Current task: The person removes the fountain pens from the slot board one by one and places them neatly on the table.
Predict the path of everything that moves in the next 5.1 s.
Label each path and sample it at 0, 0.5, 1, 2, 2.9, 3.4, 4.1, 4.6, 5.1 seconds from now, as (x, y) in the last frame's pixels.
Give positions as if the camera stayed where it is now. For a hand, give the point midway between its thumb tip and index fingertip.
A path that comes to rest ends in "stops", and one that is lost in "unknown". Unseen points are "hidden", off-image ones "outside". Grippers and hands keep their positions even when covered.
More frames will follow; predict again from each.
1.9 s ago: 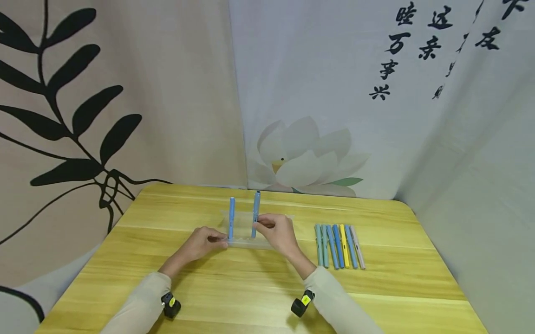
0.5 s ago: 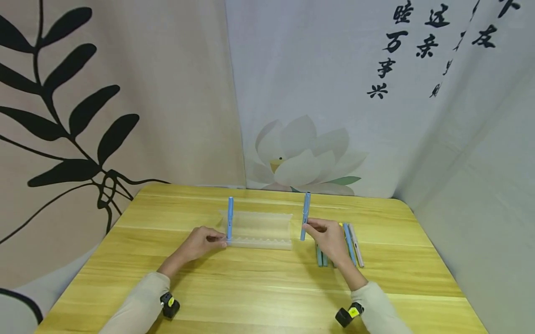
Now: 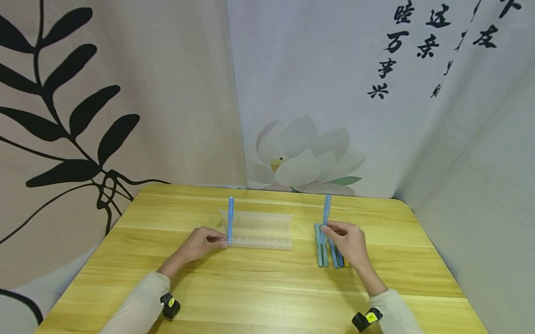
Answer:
grey-blue fountain pen: (326, 218) (345, 222) (362, 231) (367, 245) (363, 248) stops
right hand: (319, 225) (339, 228) (356, 235) (363, 248) (363, 249) (352, 232) (311, 221) (281, 220) (256, 224)

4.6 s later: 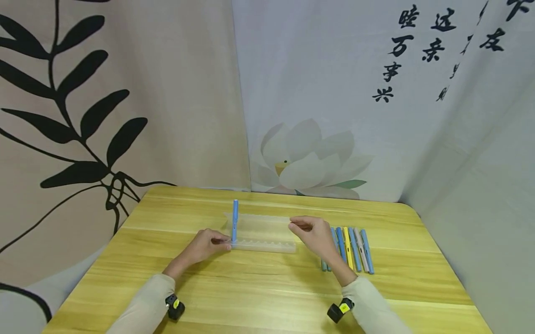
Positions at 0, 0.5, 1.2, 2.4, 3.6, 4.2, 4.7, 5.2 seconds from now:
bright blue fountain pen: (235, 223) (235, 223) (235, 223) (235, 221) (247, 216) (265, 216) (284, 216) (308, 215)
right hand: (285, 223) (260, 226) (239, 227) (229, 227) (241, 220) (259, 220) (278, 220) (302, 219)

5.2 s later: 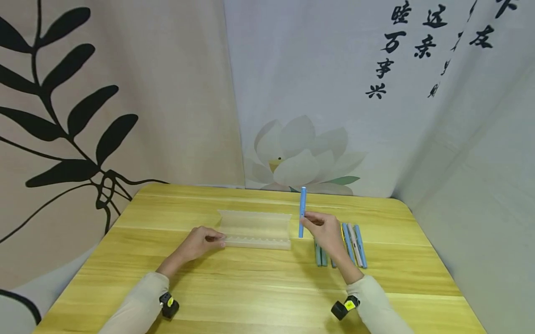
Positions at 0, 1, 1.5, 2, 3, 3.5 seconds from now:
bright blue fountain pen: (302, 212) (342, 218) (359, 226) (371, 235) (371, 247) (370, 247)
right hand: (296, 216) (336, 221) (353, 228) (366, 237) (367, 248) (365, 248)

